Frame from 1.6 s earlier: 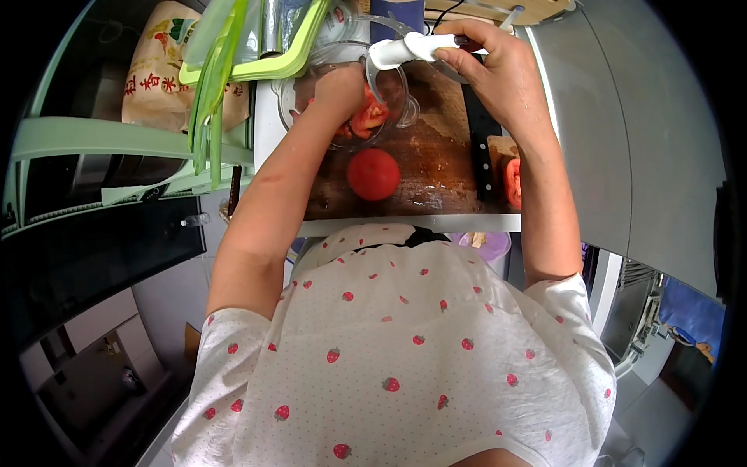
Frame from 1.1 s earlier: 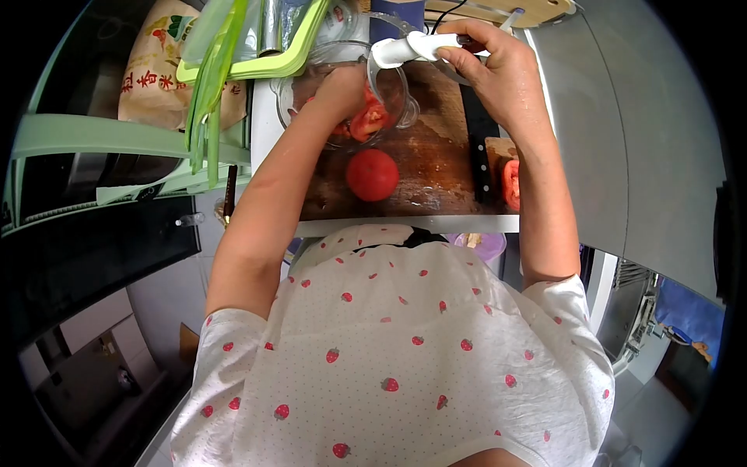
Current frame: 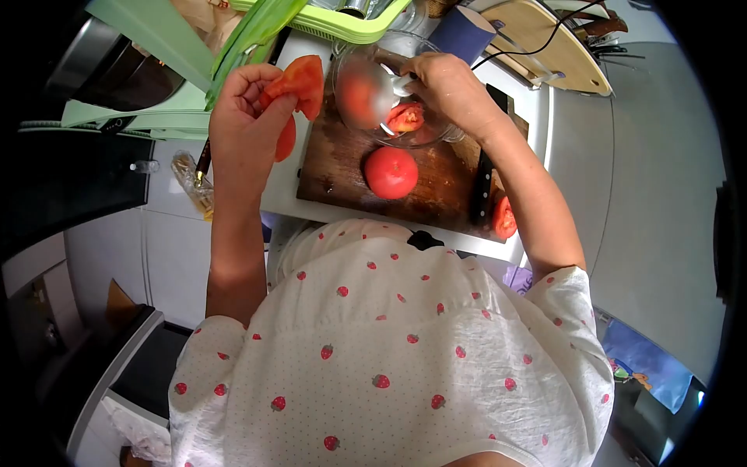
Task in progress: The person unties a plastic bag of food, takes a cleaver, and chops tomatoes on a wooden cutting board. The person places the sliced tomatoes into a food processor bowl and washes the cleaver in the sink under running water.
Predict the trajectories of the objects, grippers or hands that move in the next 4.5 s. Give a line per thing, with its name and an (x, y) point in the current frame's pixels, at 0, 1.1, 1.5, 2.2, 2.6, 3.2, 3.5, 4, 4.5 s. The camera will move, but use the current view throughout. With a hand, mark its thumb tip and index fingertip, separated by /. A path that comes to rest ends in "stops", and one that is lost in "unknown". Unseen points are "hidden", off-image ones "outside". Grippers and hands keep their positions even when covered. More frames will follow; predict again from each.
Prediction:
black cleaver: (488, 158) (488, 158) (488, 158) (488, 158) (488, 158) (488, 158) (503, 152) (530, 200) (507, 211)
handful of tomato slices: (295, 91) (336, 93) (359, 70) (374, 92) (382, 103) stops
tomato half: (504, 217) (504, 217) (504, 217) (504, 217) (507, 217) (474, 198) (464, 195) (480, 189) (481, 191)
left hand: (288, 92)/(280, 73) (337, 94)/(331, 76) (358, 71)/(356, 56) (489, 146)/(491, 137) (504, 201)/(503, 194) (464, 198)/(460, 179) (457, 195)/(450, 173) (473, 189)/(467, 172) (475, 191)/(465, 180)
right hand: (412, 84)/(407, 70) (410, 85)/(411, 63) (503, 129)/(505, 121) (546, 210)/(547, 205) (514, 226)/(510, 218) (498, 204)/(508, 190) (479, 200)/(507, 172) (517, 263)/(521, 252) (509, 276)/(517, 270)

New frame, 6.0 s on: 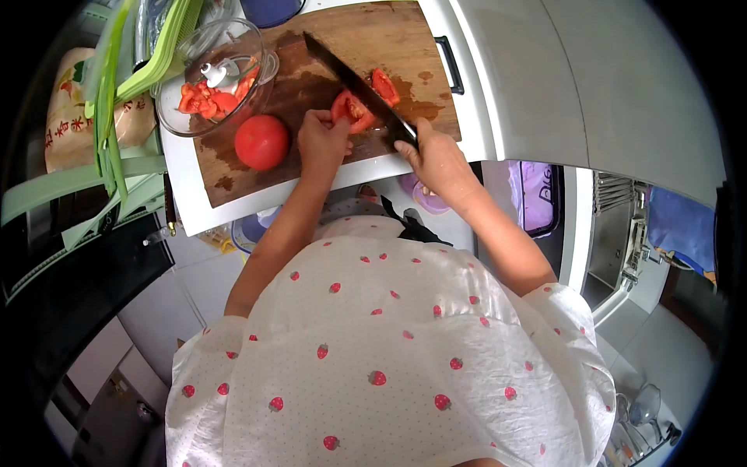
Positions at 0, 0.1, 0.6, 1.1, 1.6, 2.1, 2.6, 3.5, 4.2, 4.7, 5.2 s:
black cleaver: (356, 84) (365, 82) (348, 105) (354, 91) (433, 122) (388, 92) (361, 88) (384, 123) (363, 126) (467, 118) (449, 109)
tomato half: (355, 109) (355, 107) (359, 104) (352, 107) (367, 97) (364, 100) (367, 103) (360, 104) (356, 101) (358, 96) (364, 94)
left hand: (346, 117)/(334, 120) (343, 115)/(333, 117) (346, 120)/(334, 124) (335, 122)/(325, 125) (337, 90)/(330, 85) (329, 99)/(320, 88) (339, 104)/(333, 96) (354, 137)/(339, 126) (341, 132)/(318, 120) (336, 99)/(317, 81) (355, 86)/(345, 70)
right hand: (401, 144)/(418, 135) (409, 146)/(424, 135) (415, 178)/(435, 168) (407, 158)/(423, 145) (465, 199)/(479, 187) (459, 157)/(476, 145) (423, 138)/(442, 131) (444, 193)/(461, 185) (426, 181)/(445, 171) (469, 172)/(473, 184) (464, 179)/(479, 182)

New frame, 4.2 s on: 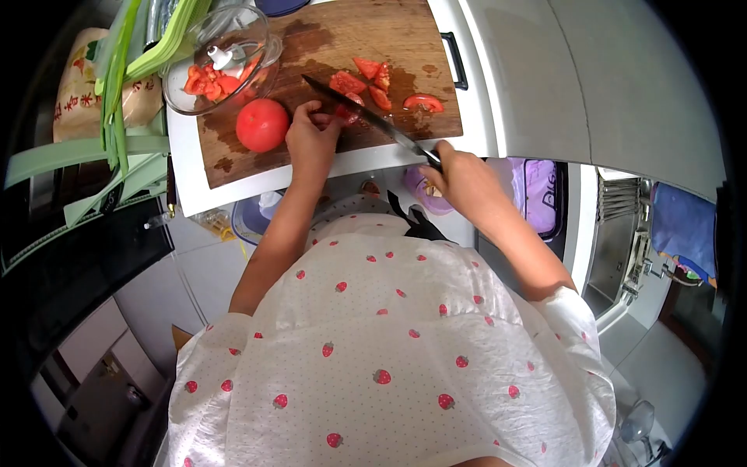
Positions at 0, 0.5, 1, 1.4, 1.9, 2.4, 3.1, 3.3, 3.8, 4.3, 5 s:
black cleaver: (362, 112) (467, 109) (449, 100) (481, 114) (413, 102) (407, 95) (227, 16) (223, 7) (354, 12) (400, 58) (414, 70)
tomato half: (358, 90) (361, 85) (367, 84) (366, 85) (381, 84) (394, 57) (220, 6) (232, 50) (232, 50) (232, 50) hidden
whole red tomato: (263, 125) (263, 125) (263, 125) (263, 125) (263, 125) (263, 125) (263, 125) (263, 125) (263, 125) (287, 112) (371, 81)
left hand: (340, 119)/(319, 106) (337, 85)/(319, 67) (357, 74)/(347, 59) (343, 66)/(338, 53) (388, 70)/(375, 55) (415, 64)/(392, 36) (169, 2)/outside (143, 22)/outside (179, 126)/(197, 118) (306, 122)/(260, 100) (368, 83)/(345, 67)
right hand: (422, 170)/(443, 161) (467, 164)/(471, 176) (461, 170)/(478, 176) (478, 165)/(476, 180) (420, 153)/(421, 167) (416, 147)/(416, 166) (251, 64)/(272, 74) (260, 55)/(280, 62) (379, 79)/(380, 83) (418, 120)/(421, 126) (450, 139)/(462, 139)

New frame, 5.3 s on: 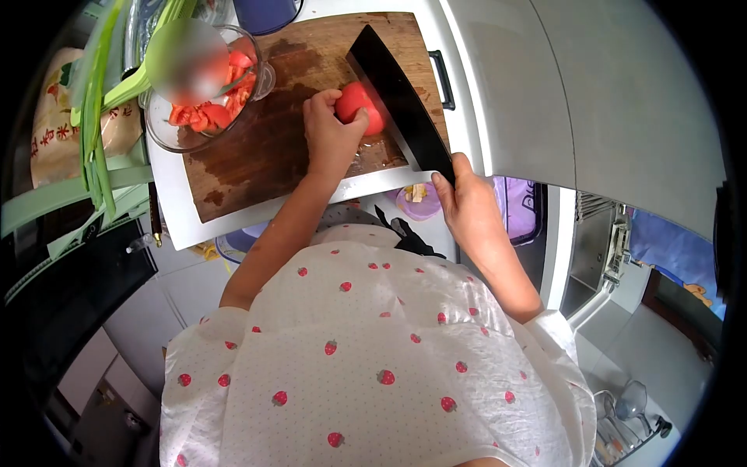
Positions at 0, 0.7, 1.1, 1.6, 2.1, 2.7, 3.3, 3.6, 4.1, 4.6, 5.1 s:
black cleaver: (399, 103) (386, 99) (368, 93) (384, 99) (381, 100) (395, 113) (387, 130) (381, 133) (397, 147) (407, 132) (392, 121)
whole red tomato: (361, 109) (361, 107) (363, 108) (351, 122) (343, 122) (333, 103) (334, 102) (334, 99) (330, 109) (341, 113) (343, 113)
left hand: (360, 110)/(337, 95) (358, 109)/(336, 95) (359, 110)/(338, 93) (354, 123)/(329, 104) (361, 148)/(323, 100) (328, 114)/(321, 102) (335, 112)/(328, 106) (335, 118)/(330, 113) (333, 131)/(325, 119) stops
right hand: (435, 176)/(450, 169) (427, 172)/(441, 167) (405, 159)/(416, 155) (416, 157)/(428, 153) (406, 161)/(411, 141) (421, 182)/(421, 166) (423, 200)/(423, 177) (418, 200)/(420, 179) (443, 215)/(443, 197) (438, 197)/(437, 184) (420, 190)/(419, 176)

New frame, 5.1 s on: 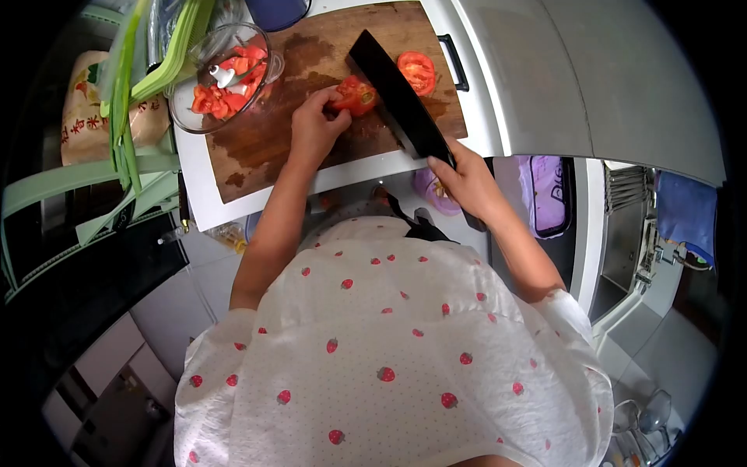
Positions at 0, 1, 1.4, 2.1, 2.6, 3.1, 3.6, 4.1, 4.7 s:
black cleaver: (398, 97) (384, 119) (358, 117) (398, 96) (415, 106) (376, 101) (381, 86) (349, 101) (345, 105)
whole red tomato: (355, 96) (345, 91) (346, 87) (343, 94) (346, 96) (348, 101) (343, 108) (338, 112) (331, 112)
left hand: (346, 113)/(339, 101) (352, 117)/(341, 111) (350, 121)/(343, 113) (341, 116)/(329, 116) (335, 118)/(326, 109) (343, 126)/(335, 116) (338, 129)/(330, 122) (335, 137)/(327, 128) (328, 134)/(319, 125)
right hand: (430, 163)/(430, 151) (443, 187)/(441, 162) (434, 179)/(422, 144) (431, 176)/(430, 142) (446, 178)/(447, 152) (442, 167)/(440, 142) (423, 150)/(427, 126) (406, 149)/(408, 135) (403, 152)/(405, 138)

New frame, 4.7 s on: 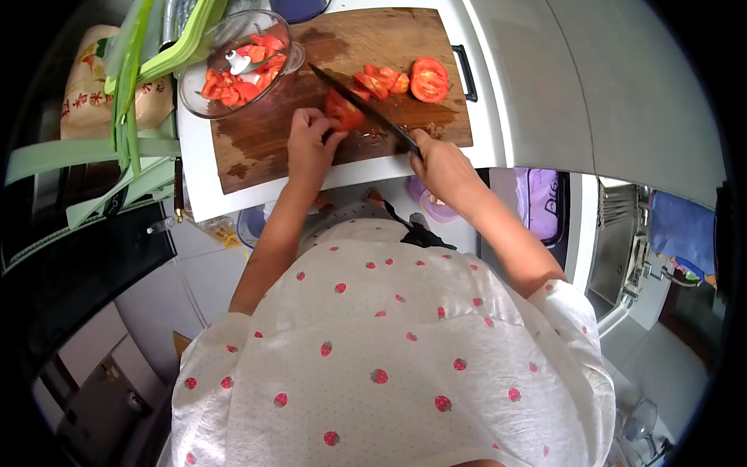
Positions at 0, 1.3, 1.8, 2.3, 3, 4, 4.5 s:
black cleaver: (361, 104) (380, 126) (369, 108) (426, 105) (441, 126) (434, 116) (374, 91)
whole red tomato: (344, 110) (348, 119) (337, 118) (346, 101) (352, 92) (353, 95) (351, 101)
left hand: (340, 131)/(332, 122) (336, 132)/(332, 126) (330, 133)/(326, 127) (335, 127)/(323, 110) (340, 113)/(326, 81) (328, 96)/(325, 72) (328, 95)/(320, 91)
right hand: (415, 156)/(417, 142) (437, 180)/(437, 166) (419, 167)/(421, 150) (463, 177)/(467, 155) (479, 196)/(479, 177) (474, 190)/(476, 173) (428, 141)/(432, 128)

